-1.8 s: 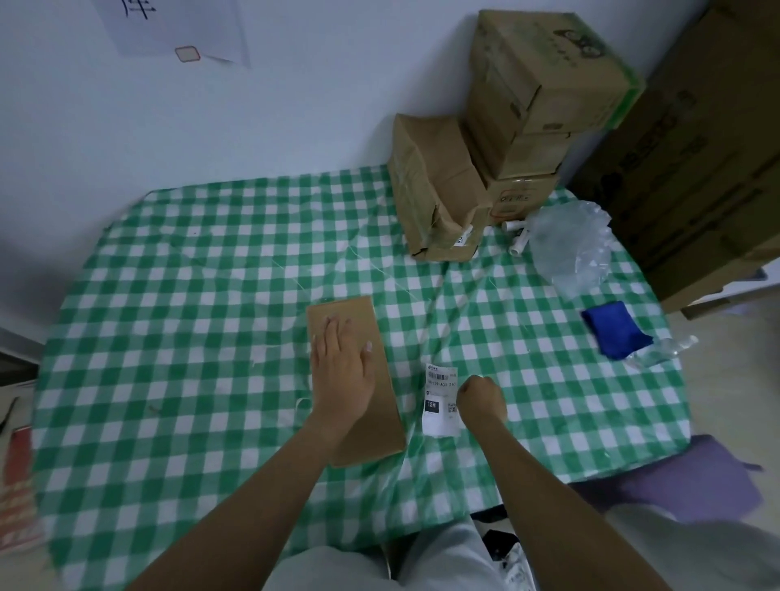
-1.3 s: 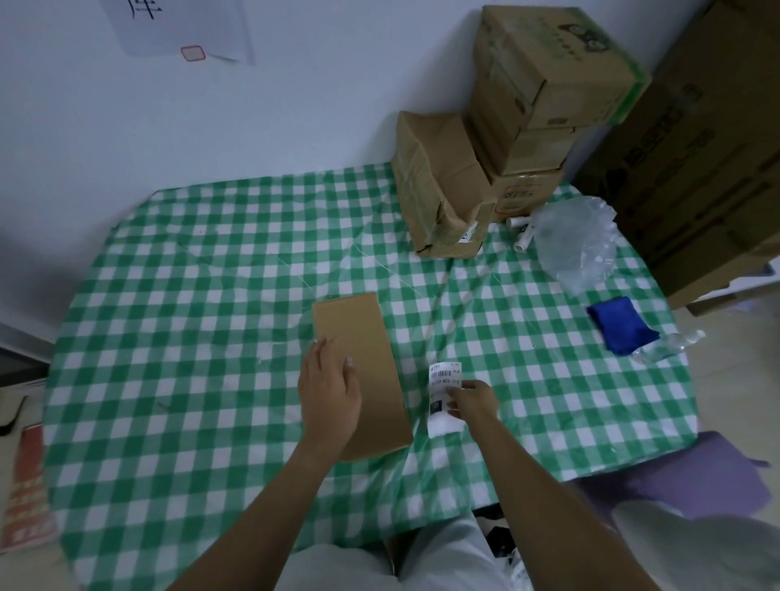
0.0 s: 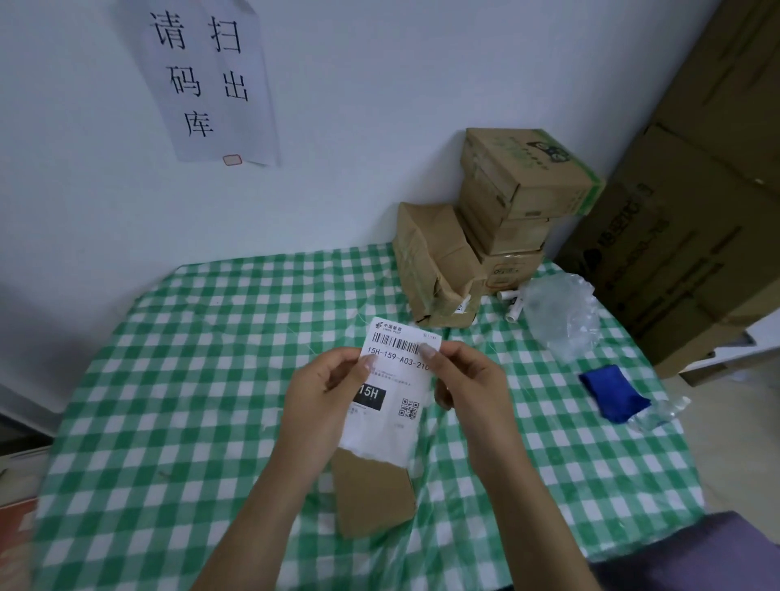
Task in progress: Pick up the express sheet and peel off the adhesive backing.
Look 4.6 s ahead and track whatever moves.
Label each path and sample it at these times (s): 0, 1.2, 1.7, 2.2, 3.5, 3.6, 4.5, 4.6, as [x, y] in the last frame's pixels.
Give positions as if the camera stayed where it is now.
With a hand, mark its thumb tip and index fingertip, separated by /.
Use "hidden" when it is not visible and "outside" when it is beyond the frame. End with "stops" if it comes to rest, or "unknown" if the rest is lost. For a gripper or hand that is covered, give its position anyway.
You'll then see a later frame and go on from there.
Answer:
white printed express sheet: [389, 392] [429, 318] [404, 323] [400, 327] [392, 377] [393, 376] [401, 367] [388, 415]
left hand: [372, 360]/[378, 360] [400, 354]/[407, 339] [403, 359]/[414, 349] [402, 362]/[413, 356] [405, 356]/[420, 327] [404, 353]/[419, 328] [423, 366]/[423, 350] [420, 356]/[415, 361]
right hand: [424, 351]/[418, 361] [411, 353]/[397, 332] [420, 351]/[406, 329] [416, 351]/[403, 335] [431, 351]/[411, 357] [432, 353]/[410, 354] [423, 358]/[415, 366] [420, 362]/[414, 370]

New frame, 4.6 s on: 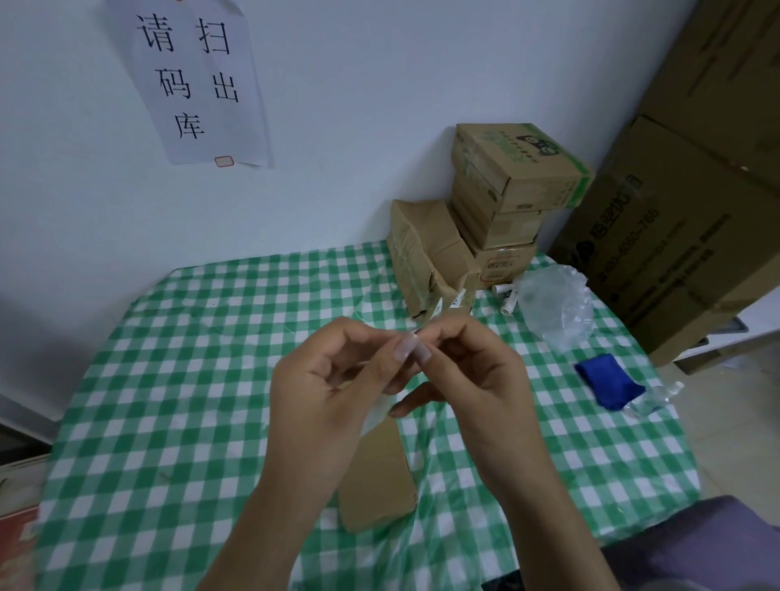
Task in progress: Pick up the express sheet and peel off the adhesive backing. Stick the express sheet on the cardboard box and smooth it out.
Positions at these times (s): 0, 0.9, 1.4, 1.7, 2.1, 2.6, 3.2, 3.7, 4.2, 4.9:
white printed express sheet: [385, 400] [399, 359] [393, 384] [388, 386] [384, 379] [377, 378] [366, 388] [367, 395] [353, 406] [363, 418]
white adhesive backing paper: hidden hidden hidden [398, 398] [411, 380] [413, 381] [419, 398] [427, 409] [476, 438] hidden
left hand: [414, 340]/[410, 347] [387, 349]/[401, 364] [398, 345]/[394, 368] [402, 367]/[392, 387] [383, 352]/[374, 380] [364, 351]/[358, 380] [345, 358]/[336, 389] [342, 364]/[334, 389] [339, 361]/[339, 387] [341, 375]/[354, 390]
right hand: [415, 348]/[409, 356] [401, 362]/[414, 384] [388, 390]/[407, 394] [390, 396]/[407, 398] [413, 376]/[429, 388] [421, 376]/[446, 394] [431, 400]/[455, 417] [447, 415]/[467, 433] [474, 450]/[477, 452] [372, 427]/[387, 402]

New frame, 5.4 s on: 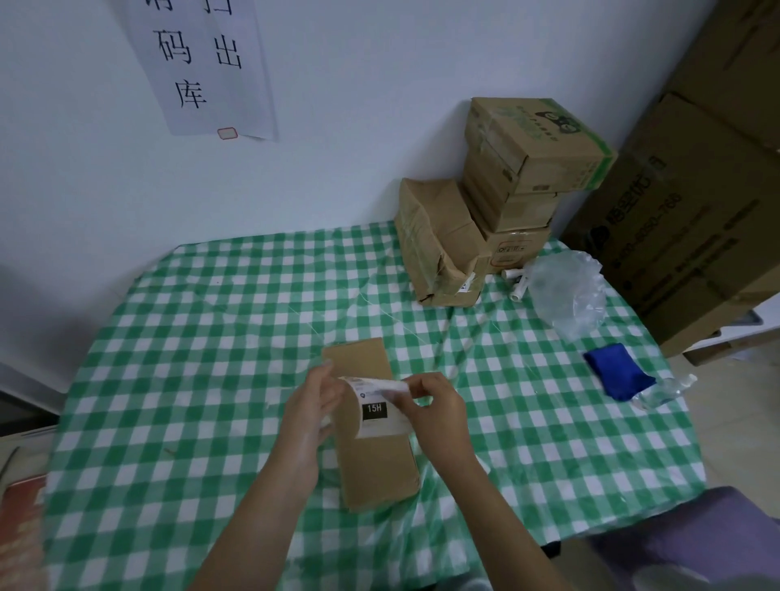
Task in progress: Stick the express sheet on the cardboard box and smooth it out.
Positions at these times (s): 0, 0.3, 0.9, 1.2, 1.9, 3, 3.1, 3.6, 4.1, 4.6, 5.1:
white printed express sheet: [379, 406] [383, 401] [366, 413] [365, 416] [368, 421] stops
left hand: [331, 365]/[346, 378] [357, 397]/[347, 399] [356, 417]/[350, 429] [359, 412]/[349, 429] [360, 410]/[346, 431] [370, 431]/[341, 439] [370, 429]/[343, 438] [375, 421]/[350, 436] [380, 434]/[352, 436] [380, 438]/[348, 434] [377, 438]/[348, 431]
right hand: [391, 391]/[402, 393] [391, 388]/[398, 406] [371, 416]/[382, 415] [367, 407]/[385, 412] [366, 412]/[386, 412] [365, 423]/[393, 405] [362, 421]/[392, 403] [365, 409]/[394, 399] [358, 405]/[395, 398] [354, 399]/[392, 400] [359, 395]/[394, 402]

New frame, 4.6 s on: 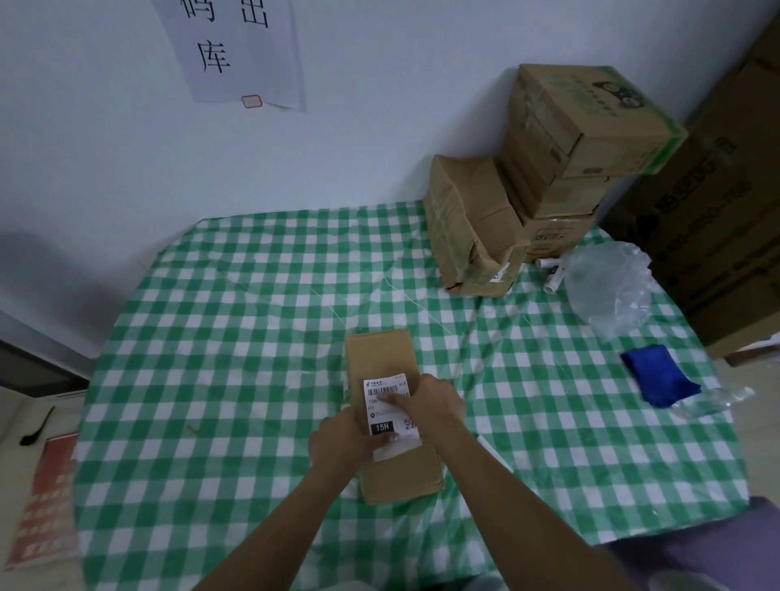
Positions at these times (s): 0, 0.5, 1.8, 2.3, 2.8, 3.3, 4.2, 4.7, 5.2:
left hand: [403, 434]/[369, 426] [399, 433]/[369, 423] [392, 429]/[357, 420] [388, 428]/[358, 417] [385, 430]/[360, 417] [384, 433]/[358, 422] [394, 455]/[370, 444] [393, 460]/[369, 449] [390, 451]/[373, 454]
right hand: [377, 392]/[415, 394] [382, 388]/[418, 396] [386, 385]/[413, 393] [383, 410]/[406, 382] [388, 436]/[414, 414] [394, 457]/[415, 419] [407, 469]/[413, 421] [417, 457]/[415, 419] [417, 446]/[418, 416]

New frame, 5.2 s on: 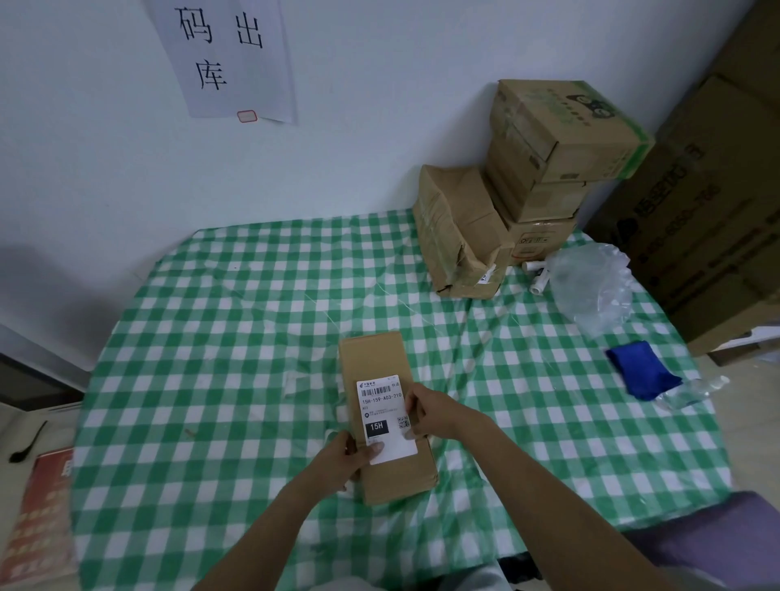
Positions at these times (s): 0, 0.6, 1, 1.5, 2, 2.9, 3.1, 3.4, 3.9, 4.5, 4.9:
left hand: [384, 445]/[368, 448] [383, 431]/[371, 439] [382, 428]/[378, 438] [380, 411]/[366, 430] [373, 400]/[360, 432] [369, 389]/[354, 434] [369, 388]/[353, 431] [382, 382]/[359, 430] [375, 375]/[360, 439] [364, 377]/[365, 435] [362, 384]/[361, 436]
right hand: [410, 440]/[411, 411] [404, 434]/[413, 410] [397, 425]/[412, 408] [394, 426]/[417, 407] [387, 398]/[418, 406] [393, 381]/[411, 397] [396, 378]/[412, 396] [387, 375]/[411, 400] [395, 369]/[416, 398] [403, 370]/[416, 398] [399, 376]/[414, 407]

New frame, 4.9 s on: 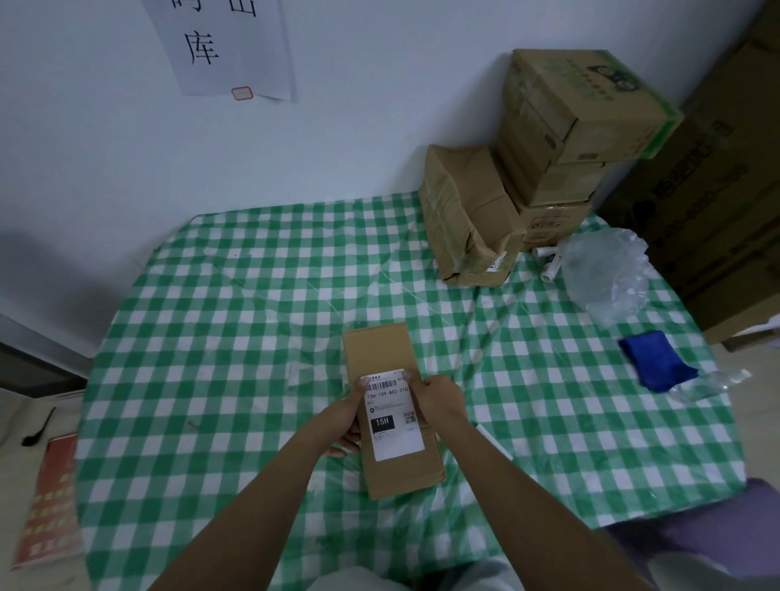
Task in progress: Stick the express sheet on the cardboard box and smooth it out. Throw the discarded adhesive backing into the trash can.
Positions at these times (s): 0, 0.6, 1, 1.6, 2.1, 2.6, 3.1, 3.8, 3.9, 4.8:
white adhesive backing paper: [494, 442] hidden hidden hidden hidden hidden [491, 445] [553, 502] [574, 534] outside
left hand: [367, 378]/[366, 431] [372, 400]/[367, 436] [376, 416]/[371, 433] [381, 458]/[359, 441] [398, 459]/[373, 432] [378, 412]/[356, 428] [406, 398]/[397, 417] [509, 465]/[496, 488] [530, 494]/[517, 519] outside
right hand: [406, 370]/[421, 401] [403, 394]/[428, 403] [408, 418]/[426, 408] [418, 450]/[423, 416] [402, 459]/[423, 412] [467, 426]/[464, 437] [489, 472]/[489, 461] [562, 543]/[561, 527] [579, 580]/[578, 561] outside

